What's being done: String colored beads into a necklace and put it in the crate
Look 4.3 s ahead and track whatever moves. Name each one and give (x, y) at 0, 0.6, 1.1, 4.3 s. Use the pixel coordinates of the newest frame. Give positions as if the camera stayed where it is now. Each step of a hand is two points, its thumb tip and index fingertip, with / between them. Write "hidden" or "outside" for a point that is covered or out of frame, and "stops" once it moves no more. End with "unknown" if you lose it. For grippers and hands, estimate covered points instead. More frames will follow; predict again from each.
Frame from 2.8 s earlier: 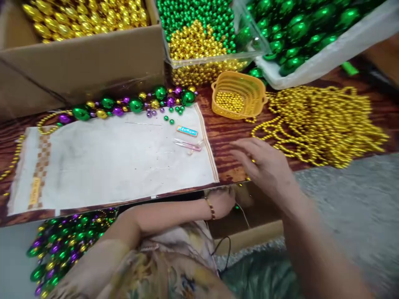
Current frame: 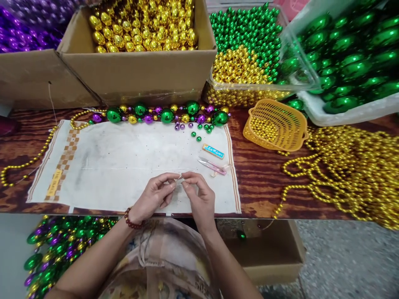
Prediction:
long beading needle: (177, 179) (175, 178) (176, 179) (140, 163)
short gold bead strand on thread: (28, 163) (28, 163) (28, 163) (36, 143)
left hand: (177, 183)/(182, 178) (176, 184)/(181, 179) (176, 184)/(182, 181) (40, 144)/(33, 140)
right hand: (185, 182)/(184, 186) (183, 182)/(181, 187) (182, 180)/(181, 187) (148, 190)/(153, 183)

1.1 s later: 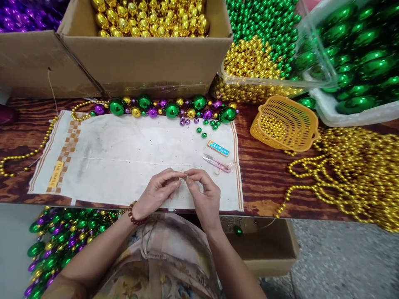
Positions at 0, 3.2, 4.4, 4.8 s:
long beading needle: (181, 175) (149, 158) (261, 148) (300, 159)
short gold bead strand on thread: (28, 154) (45, 132) hidden hidden
left hand: (182, 181)/(187, 178) (40, 135)/(32, 131) unknown
right hand: (188, 177)/(187, 184) (157, 187)/(160, 179) (242, 170)/(250, 167) (279, 168)/(285, 167)

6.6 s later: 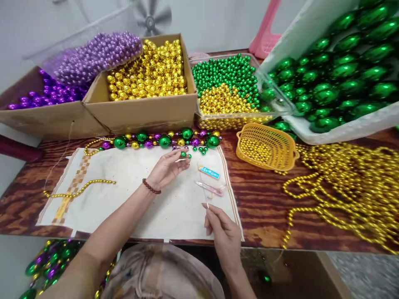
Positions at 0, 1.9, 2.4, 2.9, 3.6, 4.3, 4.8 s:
long beading needle: (206, 202) hidden hidden (166, 173) (172, 182) (165, 184) (168, 186)
small green bead: (183, 154) hidden hidden (170, 188) (177, 198) (170, 200) (170, 196)
large purple bead: hidden hidden hidden (115, 127) (153, 161) (148, 157) (162, 171)
left hand: (183, 154)/(187, 151) (74, 93)/(80, 95) (94, 106)/(97, 103) (116, 131)/(115, 121) (155, 167)/(154, 153) (147, 157)/(149, 149) (157, 176)/(156, 163)

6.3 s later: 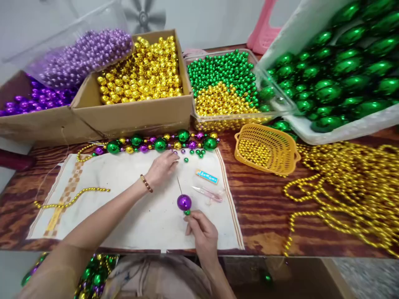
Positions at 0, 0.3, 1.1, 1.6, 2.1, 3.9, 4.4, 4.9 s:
long beading needle: (180, 188) (188, 184) (175, 185) (167, 185) (155, 188) hidden hidden hidden
short gold bead strand on thread: (74, 199) (74, 199) (74, 199) (74, 199) (74, 199) (74, 199) (64, 194) (51, 210)
small green bead: (187, 212) (190, 211) (185, 212) (181, 213) (172, 214) hidden hidden (60, 211)
large purple bead: (184, 202) (188, 201) (181, 201) (176, 200) (167, 201) hidden hidden (69, 204)
small gold bead: hidden hidden hidden (158, 165) (149, 167) (132, 194) (97, 199) (82, 204)
left hand: (174, 161)/(179, 160) (195, 148)/(198, 148) (221, 89)/(220, 100) (160, 161)/(163, 161) (153, 164)/(156, 164) (140, 197)/(140, 199) (104, 198)/(107, 196) (103, 142)/(109, 137)

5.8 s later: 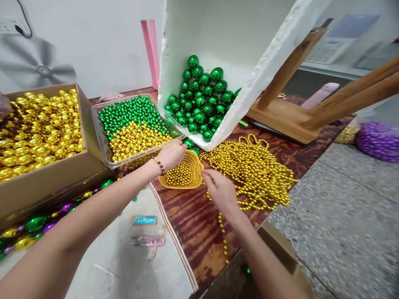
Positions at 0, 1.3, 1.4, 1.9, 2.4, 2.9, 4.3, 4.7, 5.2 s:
yellow plastic basket: (182, 170) (175, 175) (173, 176) stops
large green bead: hidden hidden hidden hidden (189, 149) (171, 166) stops
large green bead: hidden hidden hidden hidden hidden hidden hidden (200, 121) (118, 262)
left hand: (183, 152)/(183, 153) (170, 192)/(164, 194) (171, 195)/(164, 196) (169, 196)/(164, 198) (169, 196)/(164, 199) (169, 197)/(164, 200) (153, 204)/(161, 196) (151, 226)/(160, 217) (103, 262)/(128, 248)
right hand: (203, 175)/(197, 174) (176, 149)/(184, 149) (174, 151)/(183, 149) (187, 148)/(191, 144) (184, 153)/(191, 150) (198, 115)/(198, 112) (190, 128)/(191, 124) (191, 121)/(198, 118) (121, 268)/(118, 241)

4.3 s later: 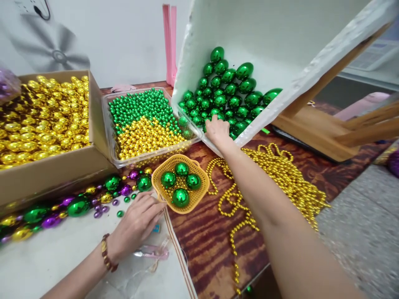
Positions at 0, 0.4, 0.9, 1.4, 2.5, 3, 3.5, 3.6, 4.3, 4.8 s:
long beading needle: hidden hidden hidden (117, 283) outside outside outside outside outside (86, 275)
large green bead: hidden (219, 122) (115, 279) outside outside outside outside outside outside outside
left hand: (159, 212)/(169, 206) (155, 239)/(165, 230) (98, 276)/(127, 260) outside/(52, 293) outside outside outside outside unknown
right hand: (206, 129)/(207, 125) (209, 122)/(216, 119) (118, 290)/(116, 254) (132, 288)/(133, 290) outside outside outside outside outside outside

